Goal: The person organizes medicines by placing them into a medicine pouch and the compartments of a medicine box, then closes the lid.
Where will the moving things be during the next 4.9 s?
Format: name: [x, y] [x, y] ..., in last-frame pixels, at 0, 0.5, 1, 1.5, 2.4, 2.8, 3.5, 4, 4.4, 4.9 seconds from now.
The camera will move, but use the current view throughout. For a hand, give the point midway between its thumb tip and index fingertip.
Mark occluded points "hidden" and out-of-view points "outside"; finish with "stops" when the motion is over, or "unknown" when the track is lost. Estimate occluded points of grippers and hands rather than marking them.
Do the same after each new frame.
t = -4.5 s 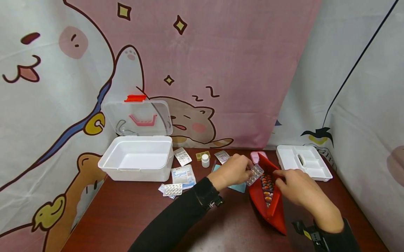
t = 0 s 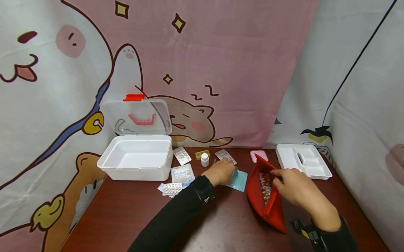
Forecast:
teal packet: [237, 181] [238, 182] [238, 184] [237, 176] [240, 165] [241, 172] [249, 180] [251, 180] [255, 181] [258, 182]
left hand: [235, 176] [236, 183] [238, 178] [237, 172] [239, 159] [244, 165] [253, 172] [253, 170] [256, 171] [259, 175]

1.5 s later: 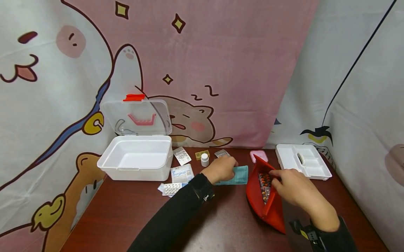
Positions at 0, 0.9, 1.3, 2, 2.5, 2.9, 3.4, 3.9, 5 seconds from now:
teal packet: [236, 176] [239, 165] [240, 172] [249, 180] [250, 180] [255, 181] [257, 182] [261, 184] [262, 187]
left hand: [237, 172] [239, 159] [244, 165] [253, 172] [253, 170] [255, 172] [259, 175] [262, 175] [264, 183]

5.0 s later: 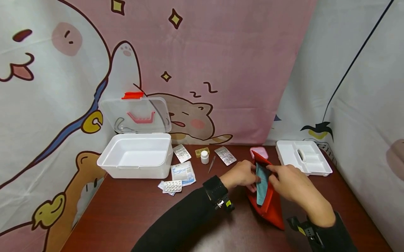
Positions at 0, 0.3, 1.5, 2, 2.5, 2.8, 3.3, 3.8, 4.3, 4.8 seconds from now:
left hand: [264, 180] [264, 181] [255, 169] [246, 168] [239, 170] [231, 172] [210, 180] [188, 184] [177, 188] [175, 187]

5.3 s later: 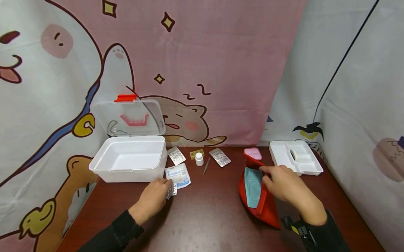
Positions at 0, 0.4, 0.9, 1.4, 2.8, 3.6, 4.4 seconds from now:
blister pack of white tablets: [172, 189] [173, 189] [172, 190] [178, 186] [229, 171] [249, 178] [254, 180]
left hand: [169, 190] [170, 189] [169, 190] [175, 186] [230, 170] [250, 174] [254, 175]

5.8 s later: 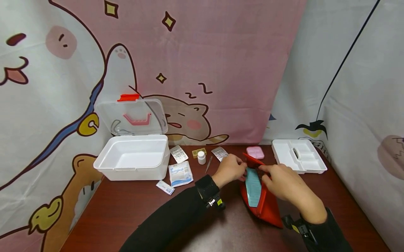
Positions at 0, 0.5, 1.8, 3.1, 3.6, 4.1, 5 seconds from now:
blister pack of red and yellow capsules: [220, 153] [220, 153] [232, 159] hidden [230, 158] [233, 161] [244, 178]
left hand: [249, 168] [233, 162] [231, 153] [229, 157] [232, 154] [234, 155] [245, 173]

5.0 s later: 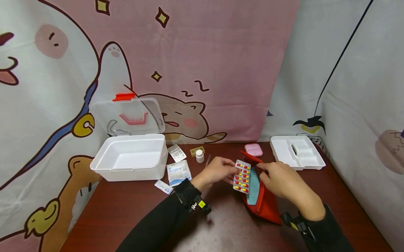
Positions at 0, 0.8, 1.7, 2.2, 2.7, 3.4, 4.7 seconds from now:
blister pack of red and yellow capsules: [242, 176] [255, 179] [256, 181] [258, 180] [258, 180] [258, 180] hidden
left hand: [243, 172] [257, 175] [260, 178] [256, 177] [241, 175] [203, 171] [169, 187]

